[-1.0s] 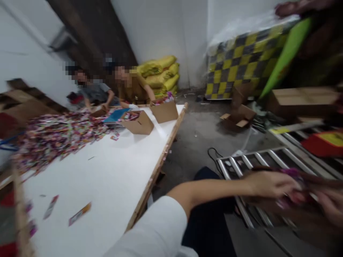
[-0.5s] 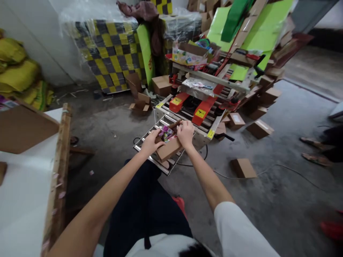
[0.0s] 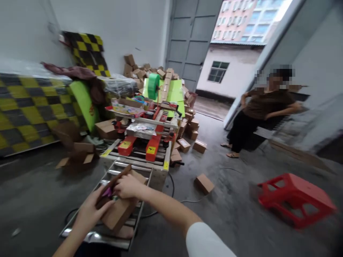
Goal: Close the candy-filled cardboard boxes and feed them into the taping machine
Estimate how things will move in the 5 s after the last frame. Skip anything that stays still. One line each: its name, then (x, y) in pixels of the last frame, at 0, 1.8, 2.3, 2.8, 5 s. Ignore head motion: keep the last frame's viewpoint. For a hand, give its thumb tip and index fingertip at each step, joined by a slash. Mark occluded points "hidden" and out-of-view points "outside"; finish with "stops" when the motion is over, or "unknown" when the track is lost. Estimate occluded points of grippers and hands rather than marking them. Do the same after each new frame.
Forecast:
small candy-filled cardboard box: (119, 200) (124, 176) hidden hidden hidden
left hand: (105, 203)/(103, 190) (99, 227)/(101, 216) unknown
right hand: (109, 197)/(112, 195) (122, 187)/(122, 170) (111, 209)/(111, 192) (115, 232)/(115, 221) (141, 201)/(137, 187)

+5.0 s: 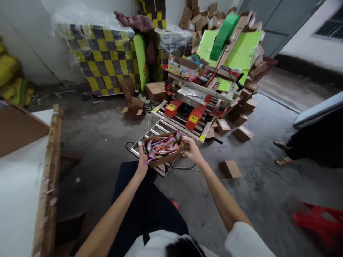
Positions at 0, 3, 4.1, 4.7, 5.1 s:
small candy-filled cardboard box: (162, 148) (162, 147) (162, 150) (163, 141) (175, 118)
right hand: (181, 153)/(180, 142) (165, 149)/(161, 141) (167, 146)/(172, 137) (149, 162)/(153, 143) (169, 119)/(177, 109)

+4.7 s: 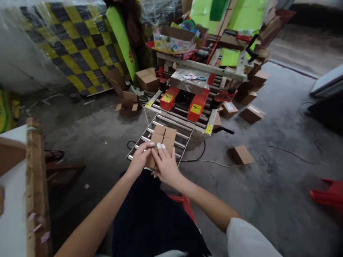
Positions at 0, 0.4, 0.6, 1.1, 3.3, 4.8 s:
small candy-filled cardboard box: (161, 145) (172, 111) (174, 109) hidden hidden hidden
small candy-filled cardboard box: hidden outside outside outside (164, 156) (165, 149)
left hand: (149, 147)/(151, 143) (124, 177)/(126, 170) outside outside (148, 155)/(139, 144) (177, 154)/(176, 146)
right hand: (149, 171)/(150, 148) (165, 113)/(174, 98) (165, 143)/(169, 126) (156, 163)/(154, 154) (178, 140)/(176, 127) (175, 143)/(172, 143)

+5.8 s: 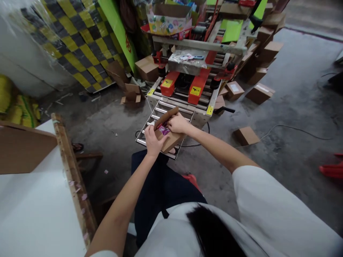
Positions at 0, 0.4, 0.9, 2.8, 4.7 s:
small candy-filled cardboard box: (24, 148) (24, 148) (24, 148) outside (104, 185)
left hand: (169, 135)/(154, 124) (168, 135)/(154, 126) (164, 135)/(163, 137) outside unknown
right hand: (167, 126)/(169, 127) (168, 124)/(169, 113) (174, 126)/(170, 120) unknown

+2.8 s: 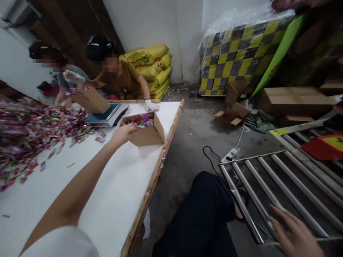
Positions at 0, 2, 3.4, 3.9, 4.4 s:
small candy-filled cardboard box: (145, 130) (256, 229) hidden (292, 225) (328, 218)

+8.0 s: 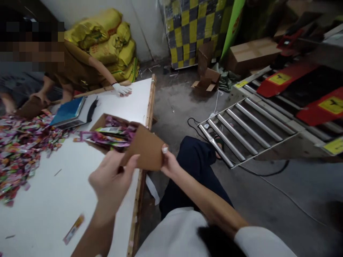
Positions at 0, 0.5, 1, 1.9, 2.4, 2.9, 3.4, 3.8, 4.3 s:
small candy-filled cardboard box: (126, 141) (186, 138) (263, 134) (257, 128) (263, 124) (263, 124) (263, 135) (267, 136) (264, 135)

